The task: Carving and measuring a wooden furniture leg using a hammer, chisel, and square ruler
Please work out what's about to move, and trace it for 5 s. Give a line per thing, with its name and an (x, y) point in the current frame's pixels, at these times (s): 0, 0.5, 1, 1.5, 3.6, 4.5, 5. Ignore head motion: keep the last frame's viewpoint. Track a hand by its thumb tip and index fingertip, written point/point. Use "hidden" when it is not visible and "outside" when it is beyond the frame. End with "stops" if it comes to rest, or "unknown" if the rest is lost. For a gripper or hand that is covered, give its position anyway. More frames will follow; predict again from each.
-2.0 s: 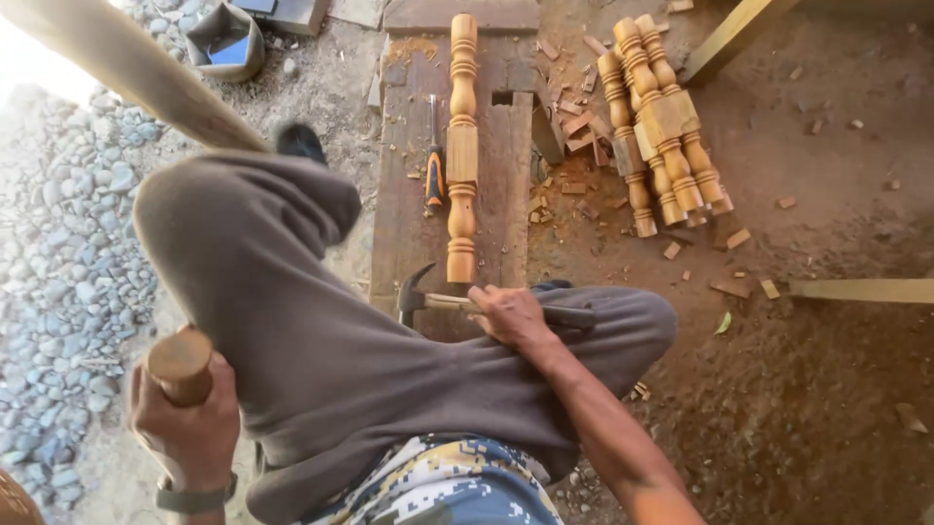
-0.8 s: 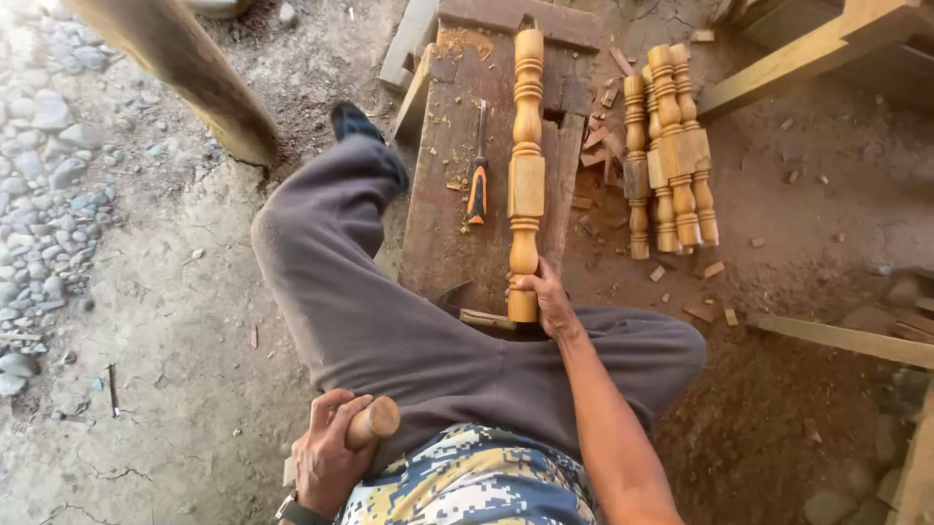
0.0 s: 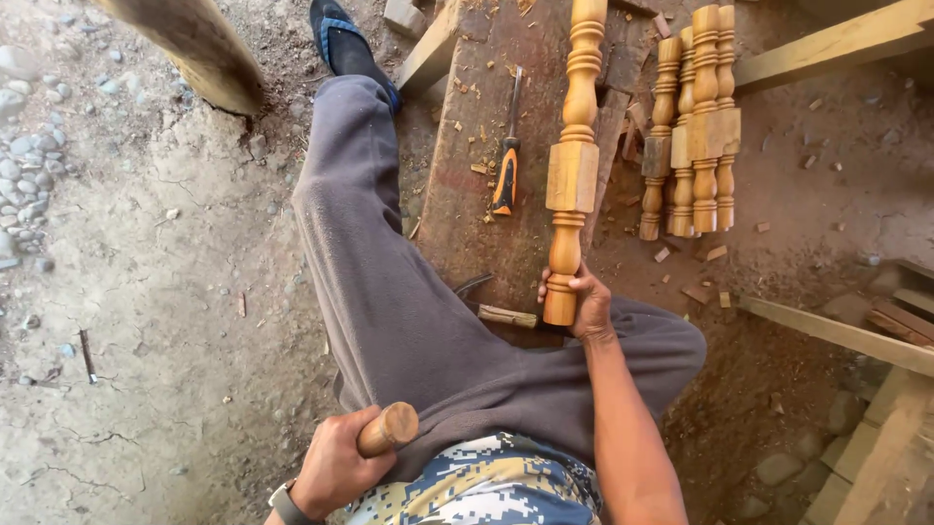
claw hammer: (525, 321) (525, 321) (525, 321) (531, 346) outside (765, 263) (770, 270)
wide chisel with wooden handle: (358, 445) (362, 444) (366, 432) (353, 328) (541, 136) (493, 293) (493, 293)
narrow chisel with orange and black handle: (509, 150) (509, 150) (509, 150) (509, 150) (509, 150) (527, 172) (570, 132)
left hand: (387, 457)/(387, 441) (388, 456)/(388, 438) (391, 439)/(392, 411) (424, 319)/(421, 308) (556, 177)/(591, 185) (490, 250)/(529, 241) (574, 143)/(570, 118)
right hand: (574, 284)/(556, 248) (567, 282)/(573, 247) (530, 298)/(563, 275) (545, 355)/(548, 330) (860, 439)/outside (738, 260)/(723, 278) (748, 268)/(734, 281)

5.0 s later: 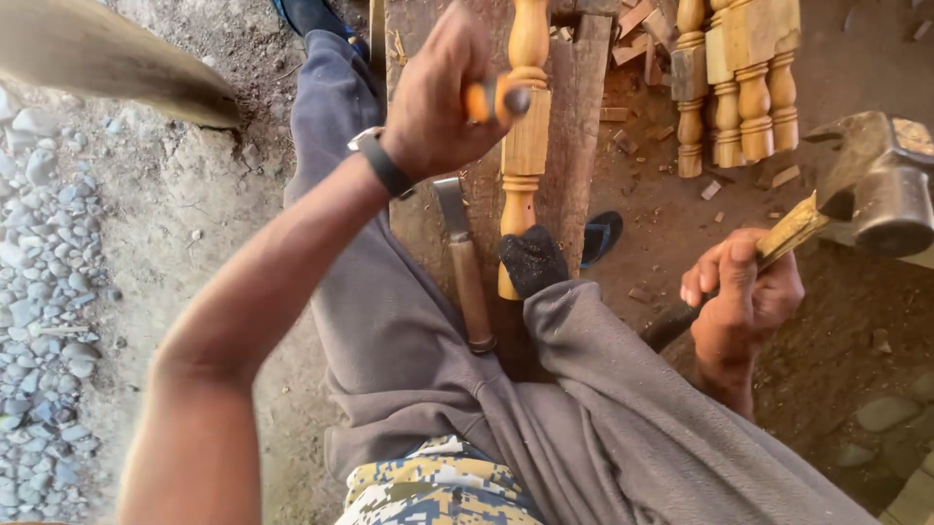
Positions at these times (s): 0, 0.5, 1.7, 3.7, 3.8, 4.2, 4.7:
claw hammer: (766, 251) (733, 235) (715, 259) (925, 159) outside (769, 194) (823, 234)
narrow chisel with orange and black handle: (479, 102) (490, 72) (501, 90) (546, 98) (553, 92) (551, 98) (469, 9)
left hand: (507, 98)/(485, 73) (541, 78)/(507, 6) (553, 84)/(547, 93) (566, 129)/(547, 134) (569, 130)/(548, 138) (578, 137)/(556, 139) outside/(478, 0)
right hand: (740, 245)/(726, 256) (708, 242)/(709, 236) (683, 266)/(696, 266) (857, 190)/(874, 201) outside (734, 211)/(761, 231) (736, 239)/(768, 252)

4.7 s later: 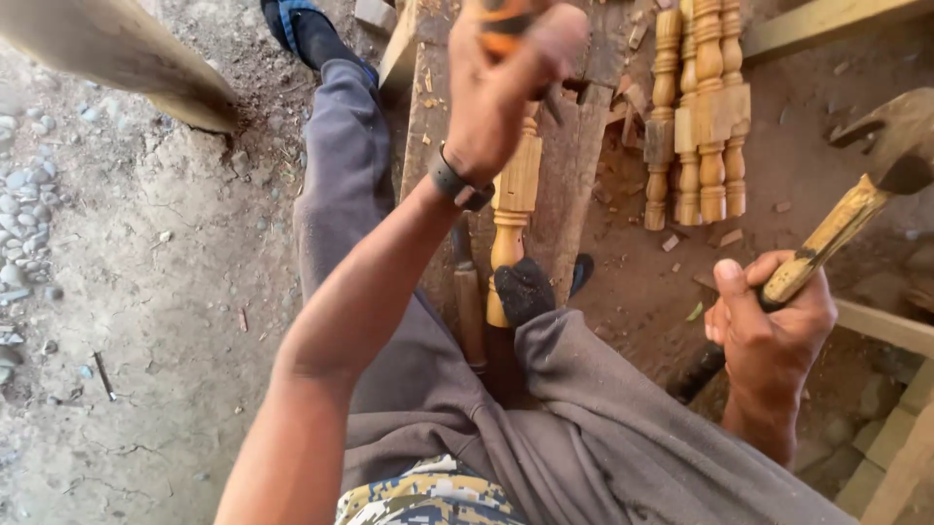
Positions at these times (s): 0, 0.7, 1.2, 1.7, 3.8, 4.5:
claw hammer: (803, 265) (764, 266) (767, 267) (763, 267) (675, 229) outside
narrow chisel with orange and black handle: (506, 51) (525, 104) (548, 113) (564, 127) (554, 183) (577, 136)
left hand: (561, 35)/(557, 39) (573, 104)/(568, 99) (600, 107)/(583, 111) (614, 128)/(600, 125) (595, 203)/(583, 195) (625, 147)/(608, 139)
right hand: (730, 267)/(759, 278) (701, 267)/(733, 280) (701, 270)/(733, 283) (699, 271)/(731, 285) (731, 245)/(752, 248) (920, 248)/outside

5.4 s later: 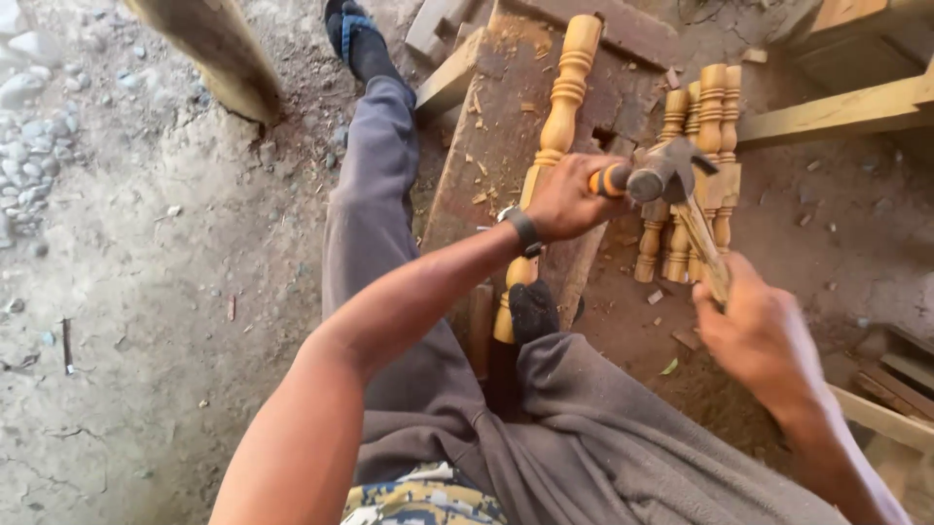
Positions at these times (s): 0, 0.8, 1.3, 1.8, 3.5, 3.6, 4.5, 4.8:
claw hammer: (708, 255) (744, 299) (739, 308) (742, 309) (871, 310) (885, 379) (699, 276) (724, 280)
narrow chisel with orange and black handle: (593, 185) (516, 161) (573, 152) (573, 157) (588, 192) (591, 191) (581, 189) (585, 210)
left hand: (638, 201)/(626, 197) (578, 195)/(551, 178) (629, 170)/(600, 175) (622, 172)/(595, 183) (633, 200)/(603, 209) (635, 200)/(606, 205) (620, 211)/(610, 205) (628, 232)/(613, 228)
right hand: (707, 290)/(723, 273) (695, 307)/(716, 318) (690, 309)/(713, 320) (692, 309)/(717, 319) (811, 295)/(832, 303) (900, 377)/(898, 374) (705, 296)/(722, 288) (683, 294)/(701, 309)

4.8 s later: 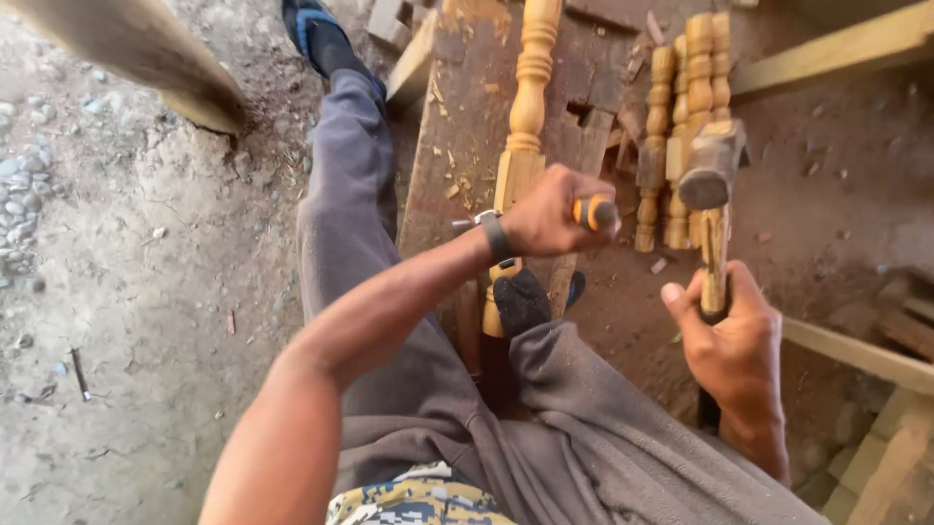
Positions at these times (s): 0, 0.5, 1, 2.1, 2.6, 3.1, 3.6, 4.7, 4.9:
claw hammer: (714, 277) (720, 283) (736, 289) (754, 279) (674, 257) (668, 258) (871, 258) (738, 290) (740, 289)
narrow chisel with orange and black handle: (562, 214) (461, 82) (540, 126) (555, 170) (556, 191) (555, 197) (548, 108) (531, 119) (474, 158)
left hand: (610, 233)/(594, 230) (495, 44)/(492, 54) (592, 133)/(570, 147) (604, 175)/(577, 182) (598, 196)/(612, 169) (603, 220)/(599, 210) (598, 77)/(590, 83) (580, 79)/(570, 81) (542, 148)/(526, 160)
right hand: (672, 295)/(692, 310) (677, 297)/(698, 310) (686, 298)/(703, 312) (713, 288)/(739, 303) (683, 282)/(700, 253) (681, 287)/(693, 274) (813, 252)/(832, 256) (695, 299)/(719, 309) (703, 301)/(726, 311)

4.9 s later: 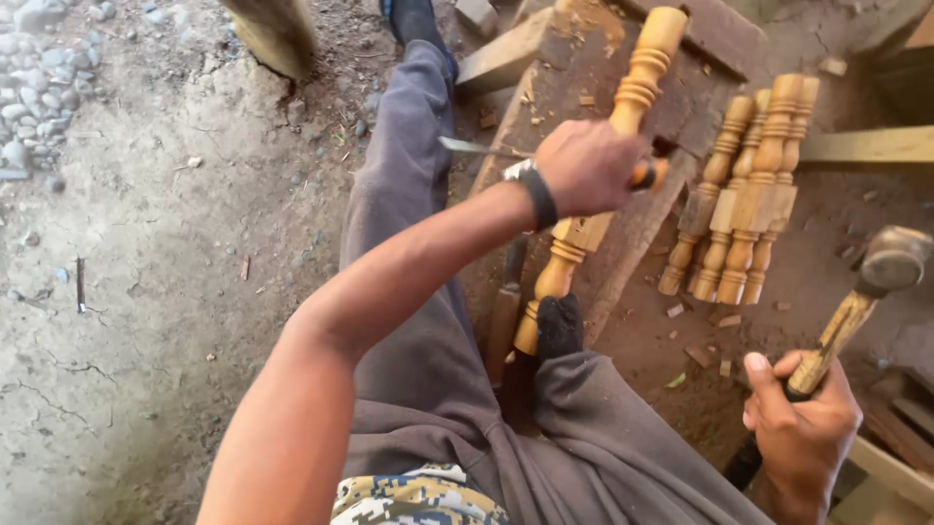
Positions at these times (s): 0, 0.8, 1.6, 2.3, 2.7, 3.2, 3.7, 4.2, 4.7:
turned wooden furniture leg: (590, 216) (590, 216) (590, 216) (590, 216) (607, 204) (640, 235) (658, 243) (680, 238) (684, 235)
claw hammer: (813, 365) (779, 350) (800, 365) (680, 177) (690, 169) (690, 169) (690, 169) hidden hidden
narrow chisel with orange and black handle: (569, 163) (366, 265) (366, 249) (357, 249) (413, 207) (523, 166) (546, 160) (574, 154) (574, 154)
left hand: (643, 173)/(622, 180) (420, 245)/(405, 261) (421, 234)/(405, 246) (415, 234)/(398, 245) (460, 225)/(462, 224) (530, 210)/(529, 212) (533, 189)/(554, 191) (598, 271)/(597, 221) (581, 341)/(596, 271)
right hand: (760, 363)/(783, 379) (736, 357)/(754, 366) (750, 366)/(772, 363) (668, 191)/(703, 167) (562, 232)/(631, 200) (622, 274)/(632, 236) (632, 285)/(642, 243) (646, 286)/(666, 241) (628, 281)/(693, 243)

